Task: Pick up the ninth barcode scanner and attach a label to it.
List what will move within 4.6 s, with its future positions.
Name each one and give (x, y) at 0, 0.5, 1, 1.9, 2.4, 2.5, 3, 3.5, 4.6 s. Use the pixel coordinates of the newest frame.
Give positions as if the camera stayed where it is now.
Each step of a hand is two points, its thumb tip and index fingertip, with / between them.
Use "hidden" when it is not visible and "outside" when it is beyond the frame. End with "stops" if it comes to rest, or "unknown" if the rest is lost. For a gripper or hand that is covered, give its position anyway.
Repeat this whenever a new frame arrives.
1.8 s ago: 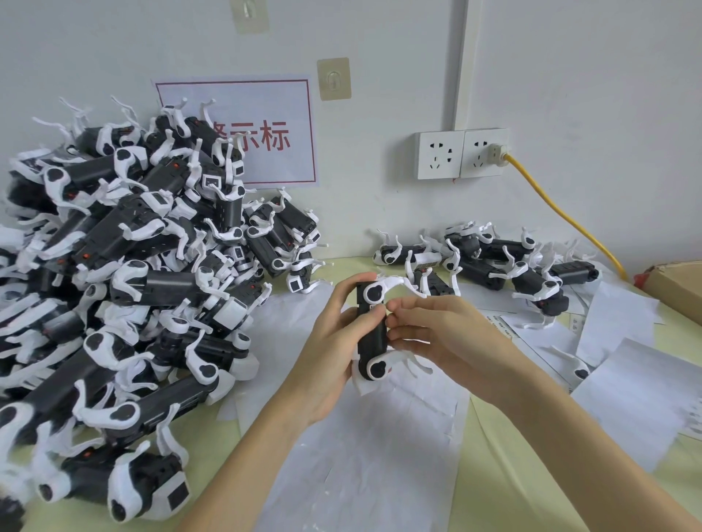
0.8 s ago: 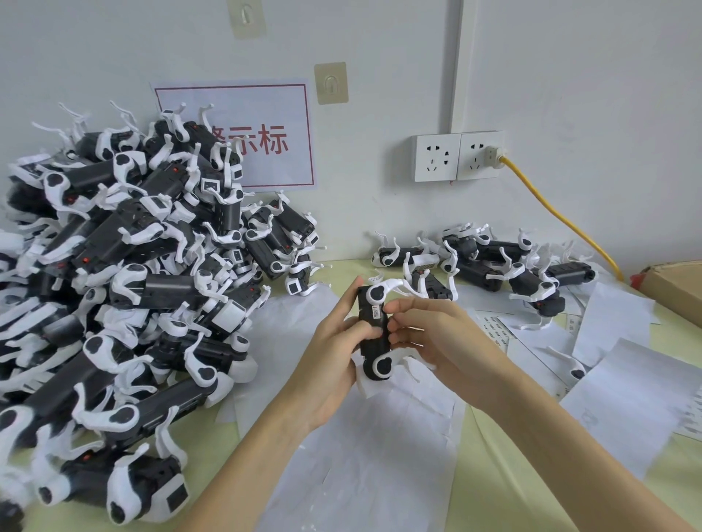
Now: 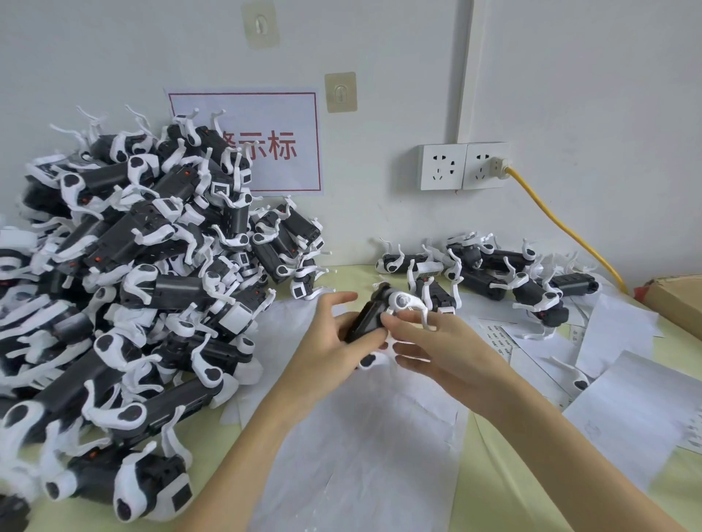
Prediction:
black and white robot dog toy: (371, 318) (382, 302) (380, 297) (378, 308) outside outside hidden hidden hidden
black and white robot dog toy: (173, 293) (173, 293) (173, 293) (173, 293) (172, 292) (171, 292) (169, 290) (315, 314) (408, 274)
black and white robot dog toy: hidden hidden hidden hidden hidden hidden hidden (259, 281) (294, 326)
left hand: (383, 332)/(364, 294) (369, 293)/(354, 282) (359, 301)/(352, 280) (360, 299)/(334, 267) unknown
right hand: (379, 319)/(383, 324) (398, 304)/(397, 284) (397, 301)/(401, 283) (392, 325)/(392, 312) (698, 228)/(671, 256) (674, 246)/(669, 269) (466, 275)/(456, 279) (381, 329)/(372, 312) (425, 283)/(433, 272)

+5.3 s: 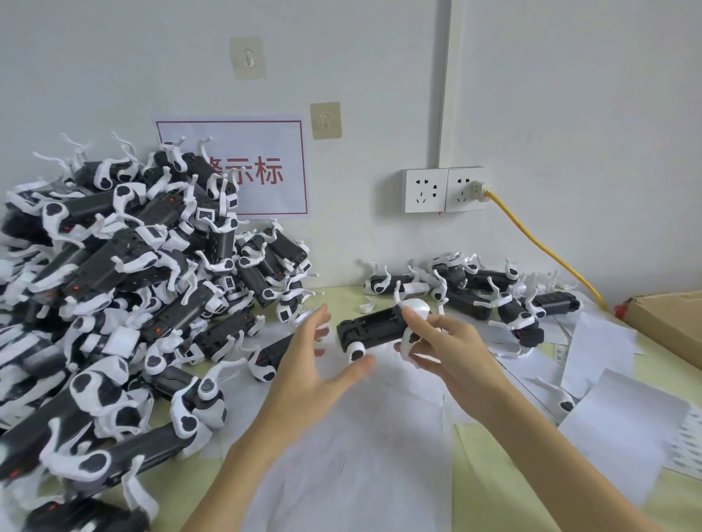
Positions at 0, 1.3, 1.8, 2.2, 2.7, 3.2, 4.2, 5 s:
black and white robot dog toy: (378, 328) (372, 327) (385, 324) (357, 346) (364, 334) (363, 350) (321, 364) (311, 381)
left hand: (371, 356)/(335, 310) (356, 334)/(320, 296) (366, 343)/(347, 324) (341, 321)/(340, 336) (355, 365)/(333, 297) (392, 361)/(363, 320) (277, 300)/(306, 334) (278, 308)/(297, 348)
right hand: (405, 310)/(403, 333) (400, 307)/(373, 317) (379, 327)/(364, 328) (374, 328)/(364, 326) (382, 362)/(379, 305) (375, 370)/(355, 335) (333, 403)/(339, 331) (349, 369)/(347, 351)

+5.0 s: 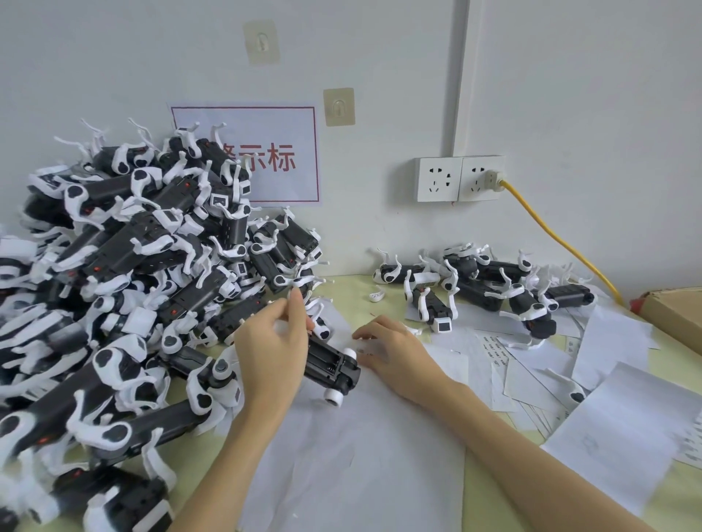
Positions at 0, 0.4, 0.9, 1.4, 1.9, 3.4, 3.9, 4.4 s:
black and white robot dog toy: (324, 363) (315, 350) (329, 321) hidden hidden (373, 324) (360, 322) (361, 326)
white label backing sheet: (362, 444) (366, 442) (368, 425) (362, 425) (360, 428) (356, 435) stops
small white label sticker: hidden hidden hidden hidden hidden (399, 278) (376, 308) (371, 312)
left hand: (291, 292)/(309, 332) (299, 291)/(298, 320) (342, 317)/(340, 308) (346, 334)/(348, 334) (345, 334)/(347, 336) (386, 337)/(351, 279) (373, 333)/(352, 278) (374, 333)/(356, 278)
right hand: (359, 355)/(357, 337) (374, 350)/(373, 347) (388, 321)/(383, 327) (380, 323)/(369, 324) (378, 332)/(374, 332) (403, 288)/(398, 277) (385, 309)/(379, 309) (377, 311)/(369, 319)

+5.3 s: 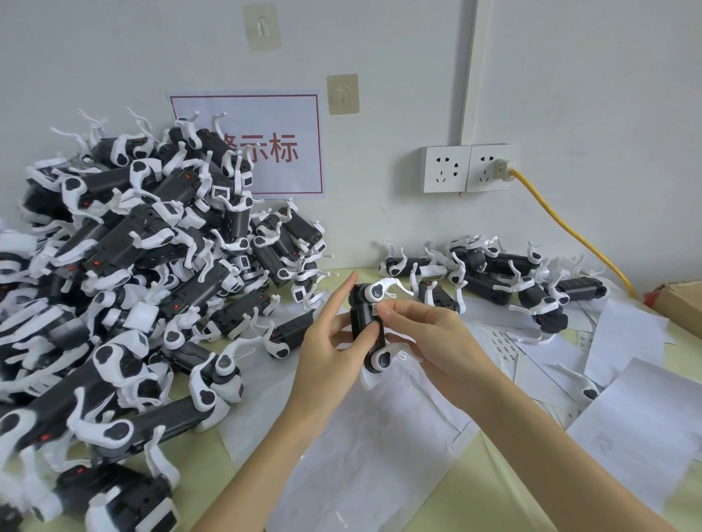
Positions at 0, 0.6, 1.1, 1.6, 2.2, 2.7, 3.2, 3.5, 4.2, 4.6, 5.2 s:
black and white robot dog toy: (366, 325) (364, 325) (355, 330) (355, 331) (363, 329) (368, 326) (364, 326) (362, 324) (352, 333) (356, 306) (359, 308)
small white label sticker: (375, 309) (371, 310) hidden hidden hidden (375, 309) (372, 311) (370, 315) (367, 324) (373, 308) (374, 312)
left hand: (377, 325)/(361, 270) (371, 316)/(356, 266) (366, 319)/(357, 281) (367, 317)/(357, 280) (367, 316)/(356, 271) (367, 320)/(362, 269) (364, 318)/(359, 270) (361, 320)/(365, 269) (330, 291)/(350, 302) (321, 284)/(329, 289) (331, 290)/(336, 311)
right hand: (381, 309)/(374, 313) (379, 312)/(372, 315) (368, 318)/(365, 320) (366, 314)/(371, 317) (369, 310)/(366, 304) (389, 315)/(371, 305) (370, 328)/(372, 310) (371, 311)/(379, 312) (378, 315)/(367, 311) (390, 311)/(383, 292) (388, 309)/(380, 293)

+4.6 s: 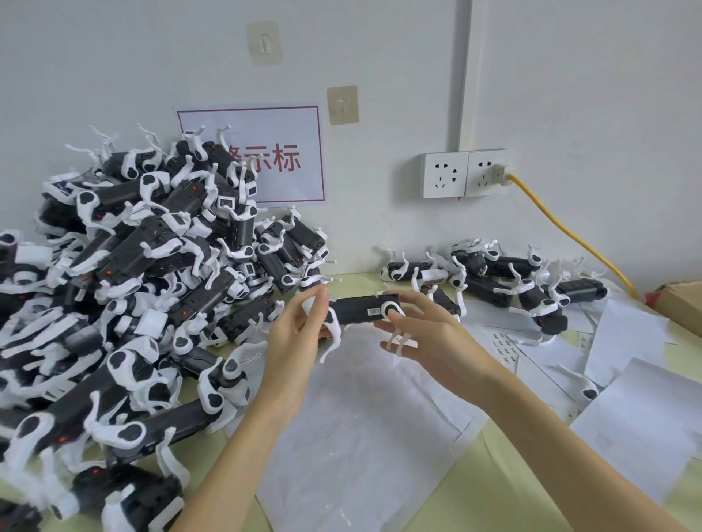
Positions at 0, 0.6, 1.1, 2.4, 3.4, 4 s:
black and white robot dog toy: (358, 310) (361, 312) (443, 246) hidden hidden hidden
black and white robot dog toy: (294, 336) (294, 336) (294, 336) (302, 327) (419, 326) (363, 321)
left hand: (323, 290)/(332, 294) (333, 295)/(339, 315) (308, 289)/(328, 287) (307, 342)/(307, 324) (368, 315)/(339, 284) (331, 294)/(340, 304)
right hand: (390, 315)/(383, 296) (388, 313)/(381, 298) (486, 245)/(449, 259) (368, 325)/(358, 316) (407, 291)/(390, 312) (375, 336)/(378, 318)

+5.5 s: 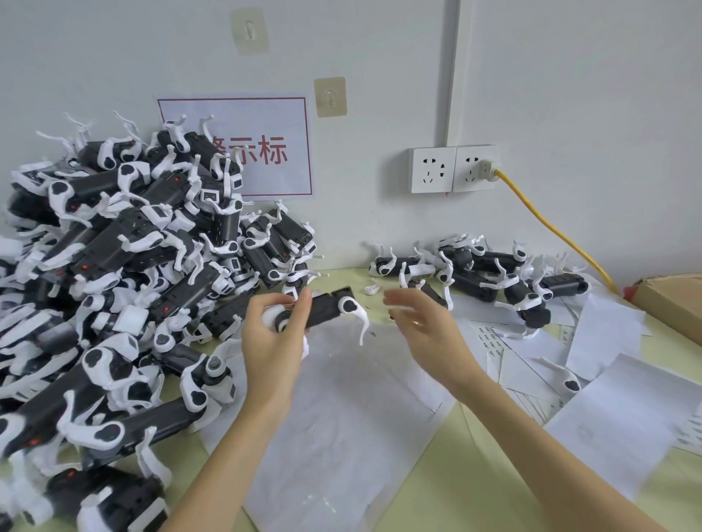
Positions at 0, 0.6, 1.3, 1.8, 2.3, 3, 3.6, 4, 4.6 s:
black and white robot dog toy: (317, 310) (322, 319) (291, 303) (331, 320) (329, 326) (302, 315) (300, 315) stops
white label backing sheet: (335, 422) (338, 424) (368, 435) (399, 439) (391, 450) (362, 449) (368, 452) (366, 451) (360, 451)
left hand: (304, 289)/(294, 301) (307, 292)/(301, 310) (316, 302)/(304, 297) (373, 356)/(364, 342) (376, 369)/(362, 356) (339, 346)/(332, 355) (336, 345)/(328, 354) stops
right hand: (395, 310)/(386, 296) (376, 364)/(377, 337) (397, 332)/(390, 334) (384, 329)/(374, 336) (390, 334)/(378, 336) (358, 378)/(355, 349) (359, 362)/(356, 356) stops

